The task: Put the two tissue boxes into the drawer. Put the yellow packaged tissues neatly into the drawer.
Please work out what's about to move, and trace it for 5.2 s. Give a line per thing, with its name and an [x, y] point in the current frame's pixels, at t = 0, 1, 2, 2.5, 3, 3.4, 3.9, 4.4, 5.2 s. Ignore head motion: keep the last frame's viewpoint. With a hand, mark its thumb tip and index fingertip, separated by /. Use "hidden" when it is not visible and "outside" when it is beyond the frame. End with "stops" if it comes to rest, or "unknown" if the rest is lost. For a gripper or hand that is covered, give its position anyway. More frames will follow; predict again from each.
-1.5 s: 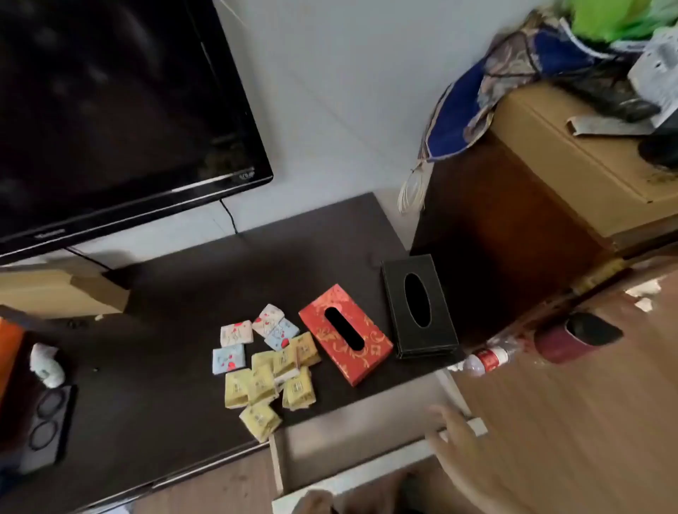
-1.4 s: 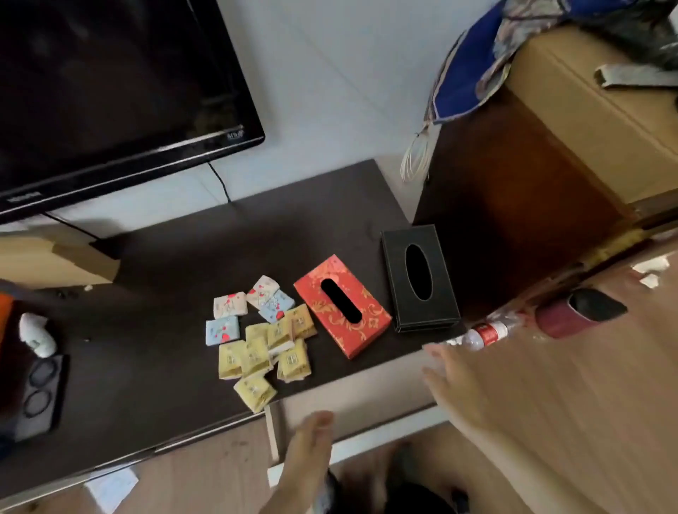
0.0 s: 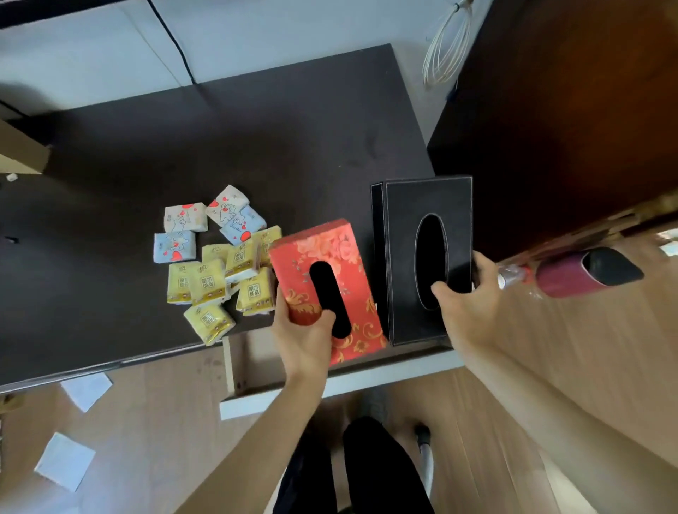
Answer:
red floral tissue box: [327, 295] [346, 400] [345, 410] [348, 409] [363, 408] [367, 418] [369, 433] [343, 430] [343, 430]
black leather tissue box: [427, 260] [418, 374] [408, 381] [415, 372] [429, 366] [428, 382] [431, 397] [386, 375] [386, 375]
yellow tissue pack: [209, 282] [209, 282] [209, 282] [209, 282] [209, 282] [209, 282] [209, 282] [209, 282] [205, 308]
yellow tissue pack: [242, 261] [242, 261] [242, 261] [242, 261] [242, 261] [242, 261] [242, 261] [242, 261] [246, 279]
left hand: [329, 314]/[302, 280] [346, 410]/[321, 383] [347, 376]/[349, 354] [338, 366]/[352, 351] [355, 366]/[360, 350] [361, 374]/[367, 360] [360, 380]/[362, 362] [203, 338]/[202, 318] [207, 312]/[201, 294]
right hand: [434, 288]/[460, 255] [428, 396]/[451, 363] [397, 339]/[383, 304] [405, 334]/[385, 301] [421, 331]/[400, 298] [416, 344]/[399, 321] [391, 339]/[402, 334] [283, 289]/[270, 291] [249, 289]/[240, 271]

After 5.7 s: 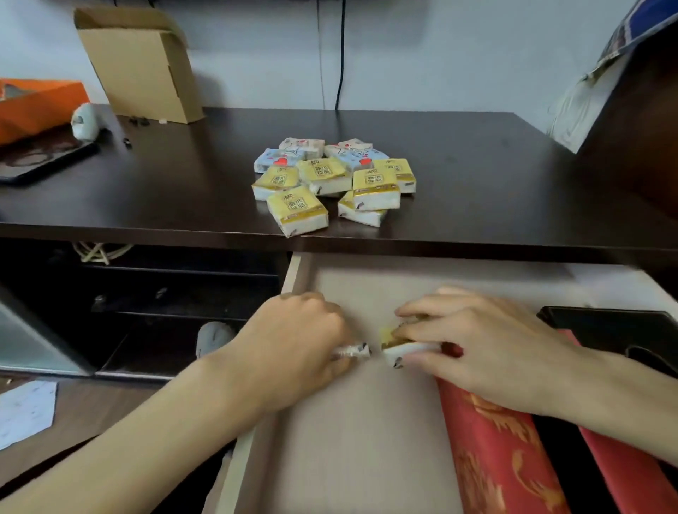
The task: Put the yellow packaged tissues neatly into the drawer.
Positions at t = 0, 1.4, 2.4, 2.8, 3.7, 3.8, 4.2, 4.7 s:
yellow tissue pack: [352, 349] [354, 362] stops
yellow tissue pack: [408, 348] [402, 359] stops
yellow tissue pack: [297, 211] [297, 211] [304, 215] [318, 274] [356, 429] [361, 448] stops
yellow tissue pack: [376, 188] [376, 188] [389, 170] [397, 236] [422, 432] [425, 458] stops
yellow tissue pack: [324, 175] [324, 175] [324, 175] [324, 175] [324, 175] [324, 175] [328, 176] [335, 204]
yellow tissue pack: [361, 211] [361, 211] [361, 211] [361, 211] [361, 211] [361, 211] [364, 203] [390, 219]
left hand: [367, 348]/[337, 345] [366, 396]/[360, 333] [322, 227]/[301, 187] unknown
right hand: [398, 354]/[389, 342] [405, 397]/[399, 350] [372, 207]/[371, 149] unknown

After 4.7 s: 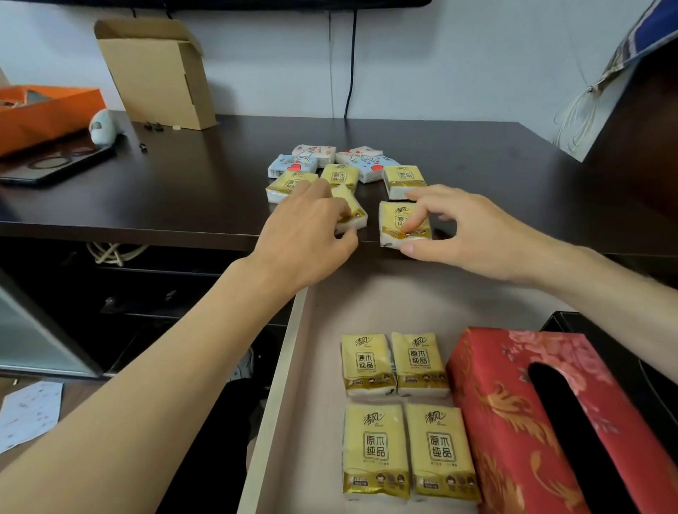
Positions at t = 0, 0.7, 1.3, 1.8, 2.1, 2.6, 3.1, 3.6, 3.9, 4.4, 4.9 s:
yellow tissue pack: [367, 364] [367, 364] [367, 364] [367, 364] [368, 413] [369, 419] stops
yellow tissue pack: [420, 362] [420, 362] [420, 362] [420, 362] [420, 362] [437, 437] [433, 428] stops
yellow tissue pack: [375, 449] [375, 449] [375, 449] [375, 449] outside outside stops
yellow tissue pack: [441, 450] [441, 450] [441, 450] [441, 450] [441, 450] outside outside stops
yellow tissue pack: [347, 209] [364, 303] [370, 315] [371, 314] [377, 347] [376, 360] stops
yellow tissue pack: [404, 224] [428, 302] [406, 311] [410, 315] [415, 334] [424, 366] stops
yellow tissue pack: [339, 177] [339, 177] [339, 177] [339, 177] [339, 177] [339, 177] [339, 177] [339, 177] [355, 172] [375, 190] [367, 220]
yellow tissue pack: [404, 181] [404, 181] [404, 181] [404, 181] [404, 181] [404, 181] [404, 181] [406, 186] [406, 193] [413, 195] [408, 203]
left hand: [352, 222]/[344, 213] [383, 340]/[377, 291] [382, 331]/[372, 313] [375, 348]/[373, 333] [382, 377]/[392, 357] [378, 394]/[396, 361] [378, 301]/[381, 301] [355, 219]/[351, 200] [350, 202]/[355, 184] [384, 197]/[377, 189] [384, 236]/[366, 207]
right hand: [403, 248]/[406, 239] [431, 331]/[435, 305] [408, 322]/[406, 320] [416, 325]/[432, 339] [410, 336]/[412, 337] [410, 350]/[417, 360] [425, 258]/[417, 279] [410, 205]/[406, 186] [399, 200]/[399, 182] [399, 210]/[407, 190] [405, 224]/[402, 173]

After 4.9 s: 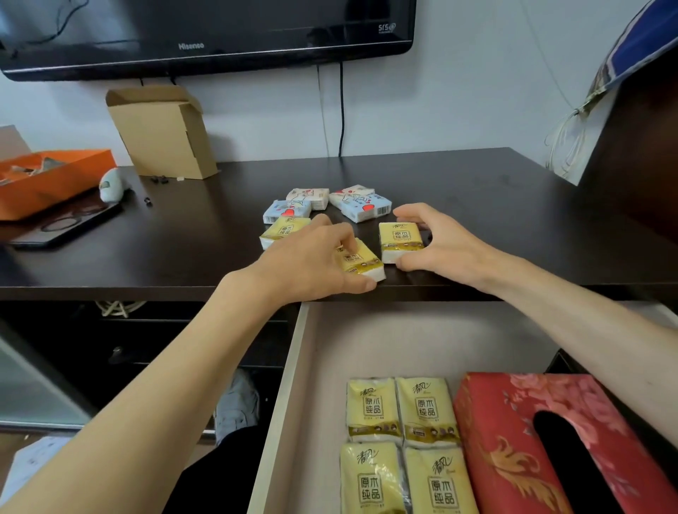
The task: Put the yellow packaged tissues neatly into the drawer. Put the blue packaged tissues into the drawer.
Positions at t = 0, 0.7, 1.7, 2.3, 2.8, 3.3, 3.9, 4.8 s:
yellow tissue pack: [360, 261] [357, 314] [377, 398] stops
yellow tissue pack: [400, 241] [419, 286] [430, 403] stops
yellow tissue pack: [282, 231] [282, 231] [282, 231] [297, 233] [264, 234] [233, 235] stops
blue cartoon tissue pack: [287, 211] [287, 211] [287, 211] [287, 211] [287, 211] [311, 224] [322, 236] [346, 398]
blue cartoon tissue pack: [364, 207] [364, 207] [364, 207] [360, 208] [360, 215] [367, 221] [357, 229] hidden
left hand: [375, 280]/[356, 251] [375, 344]/[365, 307] [404, 425]/[385, 382] [302, 259]/[294, 242] [266, 231]/[254, 216] [312, 229]/[306, 216] [322, 243]/[319, 222] unknown
right hand: [397, 264]/[392, 212] [415, 324]/[429, 278] [412, 403]/[424, 401] [366, 225]/[367, 200] [351, 227]/[362, 217] [367, 239]/[371, 193] [363, 247]/[347, 229] unknown

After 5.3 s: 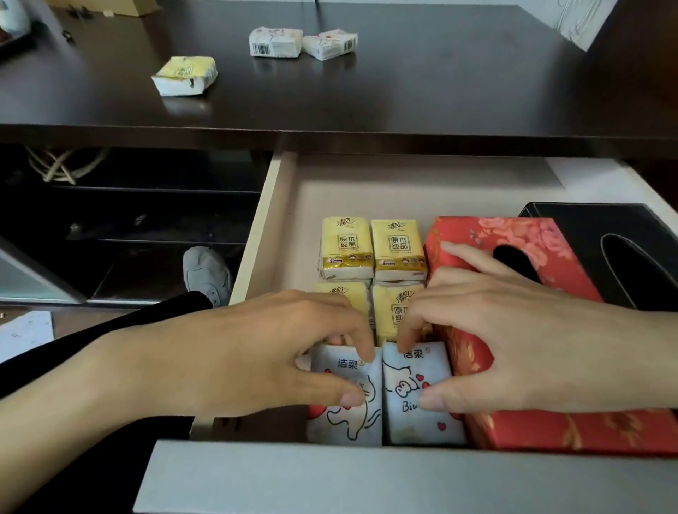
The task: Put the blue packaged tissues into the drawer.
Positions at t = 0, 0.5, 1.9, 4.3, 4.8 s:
pink cartoon tissue pack: [275, 42] [275, 42] [297, 35] [349, 310] [347, 307]
pink cartoon tissue pack: [329, 43] [329, 43] [332, 58] [406, 310] [407, 306]
left hand: [373, 403]/[379, 360] [372, 375]/[382, 322] [285, 28]/[275, 32] [370, 324]/[372, 286] [196, 65]/[197, 58]

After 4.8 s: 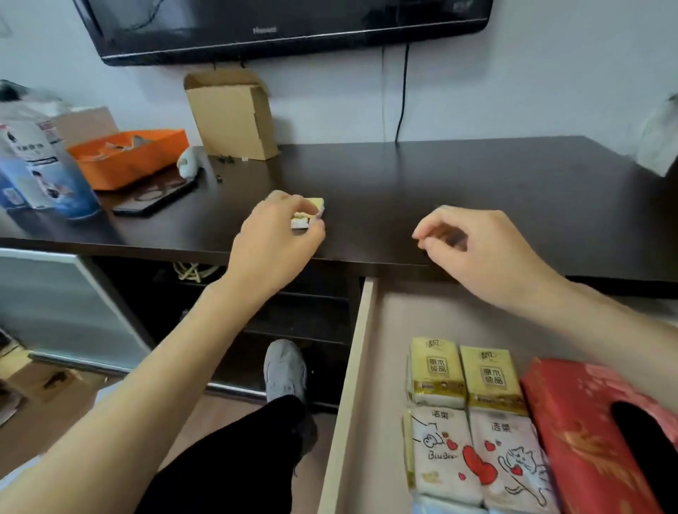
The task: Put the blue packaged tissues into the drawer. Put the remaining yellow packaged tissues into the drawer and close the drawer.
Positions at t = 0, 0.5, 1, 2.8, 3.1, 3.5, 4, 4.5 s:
drawer with silver front edge: [514, 403] [514, 403] [514, 403] [514, 403] [514, 403] [514, 403] [605, 357] [584, 324]
yellow tissue pack: [307, 212] [405, 235] [432, 248] [484, 362] [484, 362] [484, 362] [484, 362] hidden
left hand: [322, 220]/[320, 211] [405, 244]/[386, 232] [403, 256]/[416, 248] [453, 340]/[459, 310] unknown
right hand: [428, 242]/[413, 241] [415, 261]/[410, 226] [432, 273]/[445, 255] [524, 371]/[504, 320] unknown

